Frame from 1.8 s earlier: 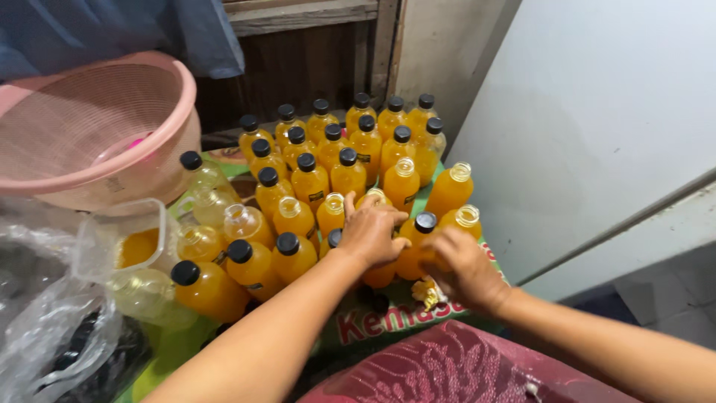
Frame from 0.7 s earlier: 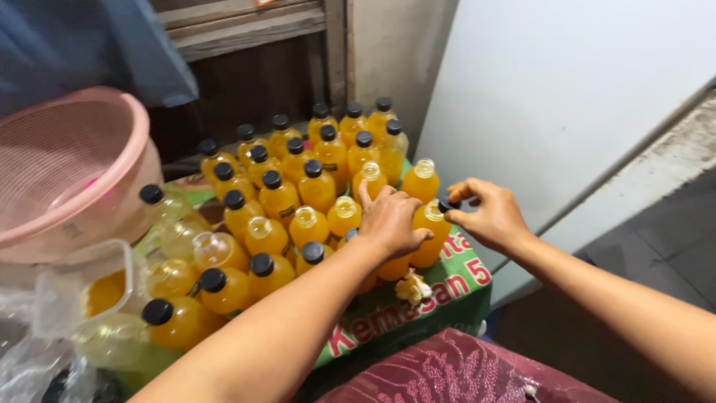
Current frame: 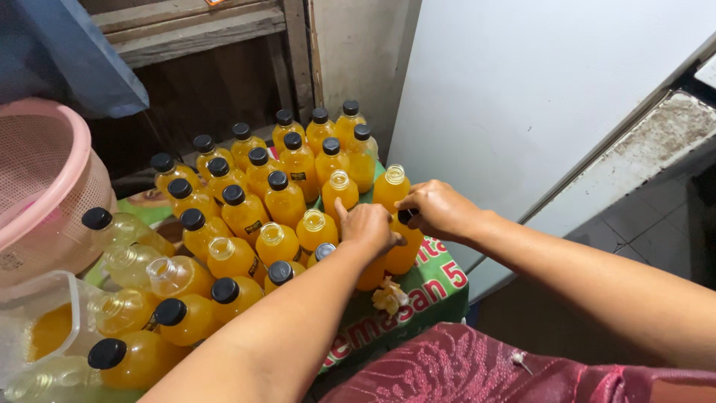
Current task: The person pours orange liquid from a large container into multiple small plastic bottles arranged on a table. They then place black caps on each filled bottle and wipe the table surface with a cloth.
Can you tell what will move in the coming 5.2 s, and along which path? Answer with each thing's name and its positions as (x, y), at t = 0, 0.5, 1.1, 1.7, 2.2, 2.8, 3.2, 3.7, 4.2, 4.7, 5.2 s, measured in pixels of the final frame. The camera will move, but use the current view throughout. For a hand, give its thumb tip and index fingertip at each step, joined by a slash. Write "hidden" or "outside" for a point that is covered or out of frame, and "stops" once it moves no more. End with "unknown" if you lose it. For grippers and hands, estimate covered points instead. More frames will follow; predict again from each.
black bottle cap: hidden hidden hidden hidden hidden (307, 189) (311, 210) (310, 216) (310, 211) (310, 214) hidden
left hand: (404, 245)/(389, 224) (404, 244)/(386, 228) (403, 241)/(389, 218) (295, 244)/(286, 228) (280, 240)/(271, 222) (292, 246)/(278, 223) (296, 250)/(279, 228) (304, 246)/(286, 231) stops
right hand: (417, 223)/(399, 207) (398, 225)/(416, 202) (406, 221)/(403, 196) (346, 331)/(333, 329) (331, 312)/(319, 296) (299, 212)/(292, 188) (303, 225)/(293, 203) (308, 224)/(289, 210) (300, 220)/(301, 208) (302, 227)/(291, 211) (296, 226)/(313, 212)

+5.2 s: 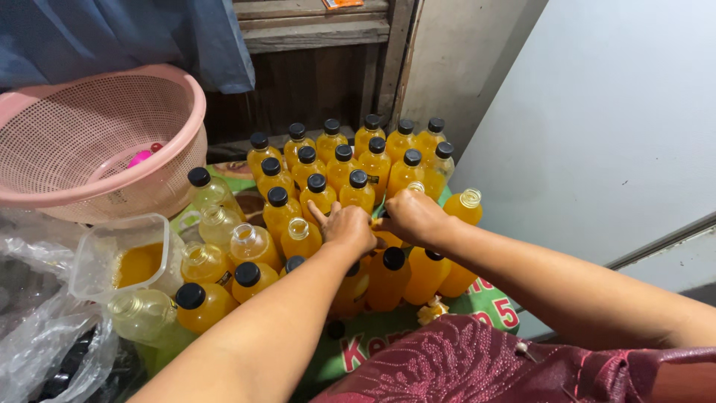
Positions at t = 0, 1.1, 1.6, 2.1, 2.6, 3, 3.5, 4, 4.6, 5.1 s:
left hand: (381, 245)/(367, 230) (372, 243)/(368, 220) (371, 244)/(368, 224) (352, 216)/(341, 216) (264, 258)/(260, 255) (203, 244)/(208, 235) (250, 251)/(254, 232) (290, 256)/(281, 230) (307, 247)/(295, 230) (305, 249)/(298, 236)
right hand: (379, 229)/(396, 219) (392, 237)/(377, 209) (388, 232)/(385, 217) (382, 239)/(379, 225) (343, 370)/(335, 355) (311, 350)/(294, 331) (297, 228)/(298, 206) (307, 239)/(298, 218) (302, 229)/(322, 227) (308, 235)/(311, 221)

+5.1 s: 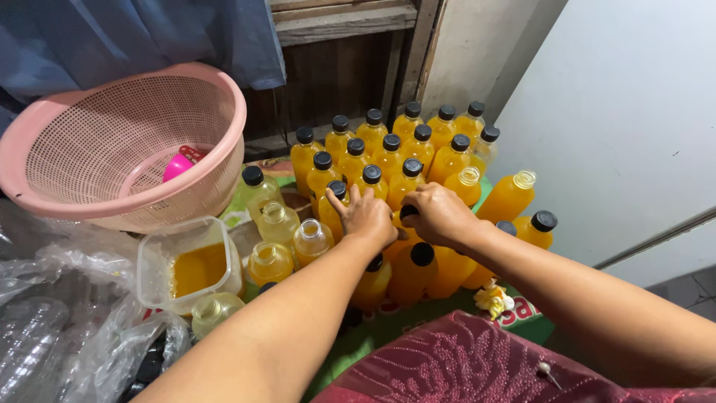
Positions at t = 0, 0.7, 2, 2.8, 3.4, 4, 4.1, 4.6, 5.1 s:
empty clear plastic bottle: (216, 315) (216, 315) (216, 315) (216, 315) (216, 315) (216, 315) (216, 315) outside hidden
left hand: (398, 236)/(387, 224) (355, 212)/(350, 200) (343, 247)/(335, 234) (340, 238)/(335, 235) (332, 233)/(338, 220) (246, 230)/(253, 213) (213, 245)/(221, 234) (239, 369)/(202, 354) (248, 379)/(238, 361)
right hand: (406, 222)/(405, 208) (374, 327)/(375, 315) (360, 224)/(349, 204) (349, 233)/(366, 208) (353, 236)/(350, 198) (293, 245)/(281, 229) (278, 281)/(264, 267) outside outside/(317, 380)

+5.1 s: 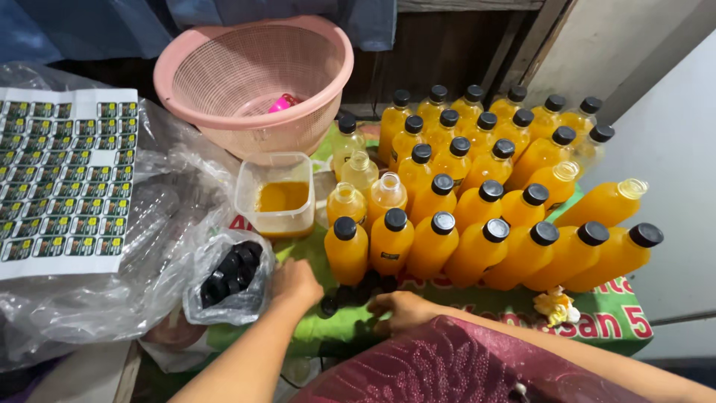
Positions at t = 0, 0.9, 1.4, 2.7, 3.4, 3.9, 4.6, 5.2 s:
crumpled orange-stained tissue: (556, 307) (518, 319) (451, 285) (557, 311) (499, 302) stops
left hand: (312, 289)/(306, 274) (497, 339)/(480, 346) (465, 284)/(466, 292) (464, 302)/(456, 299) (418, 325)/(406, 323) (288, 246)/(284, 240) (289, 201)/(290, 184) (319, 185)/(317, 168)
right hand: (378, 332)/(370, 309) (529, 318)/(532, 320) (463, 301)/(453, 282) (570, 326)/(578, 318) (504, 324)/(516, 298) (347, 325)/(333, 311) (289, 307)/(278, 279) (372, 155)/(381, 143)

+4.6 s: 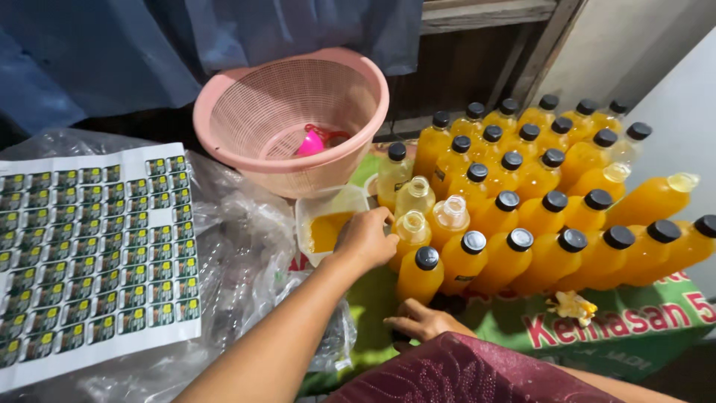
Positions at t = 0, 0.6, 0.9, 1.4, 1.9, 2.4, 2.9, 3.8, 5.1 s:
black bottle cap: hidden (469, 176) (458, 198) (457, 202) (461, 201) (460, 202) (461, 201) (457, 207) (457, 207)
left hand: (397, 239)/(391, 221) (417, 218)/(407, 201) (445, 211)/(439, 198) (446, 219)/(443, 215) (450, 227)/(444, 216) (447, 232)/(442, 223) (448, 231)/(441, 221) (423, 213)/(428, 199) (556, 177)/(559, 165)
right hand: (407, 345)/(389, 318) (475, 182)/(478, 169) (470, 200)/(458, 184) (476, 198)/(460, 186) (478, 209)/(468, 191) (473, 205)/(464, 195) (475, 205)/(464, 193) (464, 283)/(461, 275) (602, 170)/(610, 140)

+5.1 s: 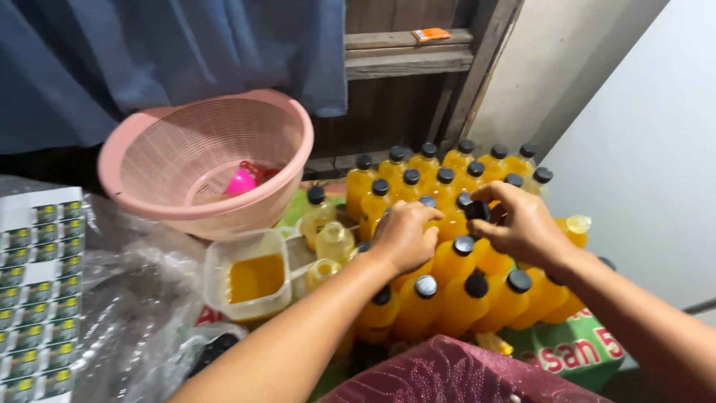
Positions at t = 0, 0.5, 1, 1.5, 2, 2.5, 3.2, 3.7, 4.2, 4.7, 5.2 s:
black bottle cap: (477, 212) (536, 205) (534, 210) (534, 209) (535, 209) (532, 211) (527, 214) stops
black bottle cap: hidden hidden hidden hidden hidden hidden hidden hidden (474, 301) (469, 255) (360, 270)
left hand: (435, 230)/(439, 217) (562, 234)/(541, 217) (550, 247)/(530, 232) (541, 249)/(531, 235) (547, 245)/(539, 226) (437, 196)/(436, 179) (329, 261)/(326, 243) (347, 259)/(345, 242) (433, 219)/(432, 203) (428, 215)/(425, 200) (314, 245)/(308, 234)
right hand: (472, 225)/(478, 196) (553, 210)/(537, 192) (550, 209)/(538, 197) (543, 213)/(541, 190) (547, 213)/(545, 191) (512, 211)/(505, 194) (395, 382)/(387, 361) (398, 380)/(391, 359) (490, 314)/(466, 289) (479, 264)/(460, 241) (366, 285)/(348, 260)

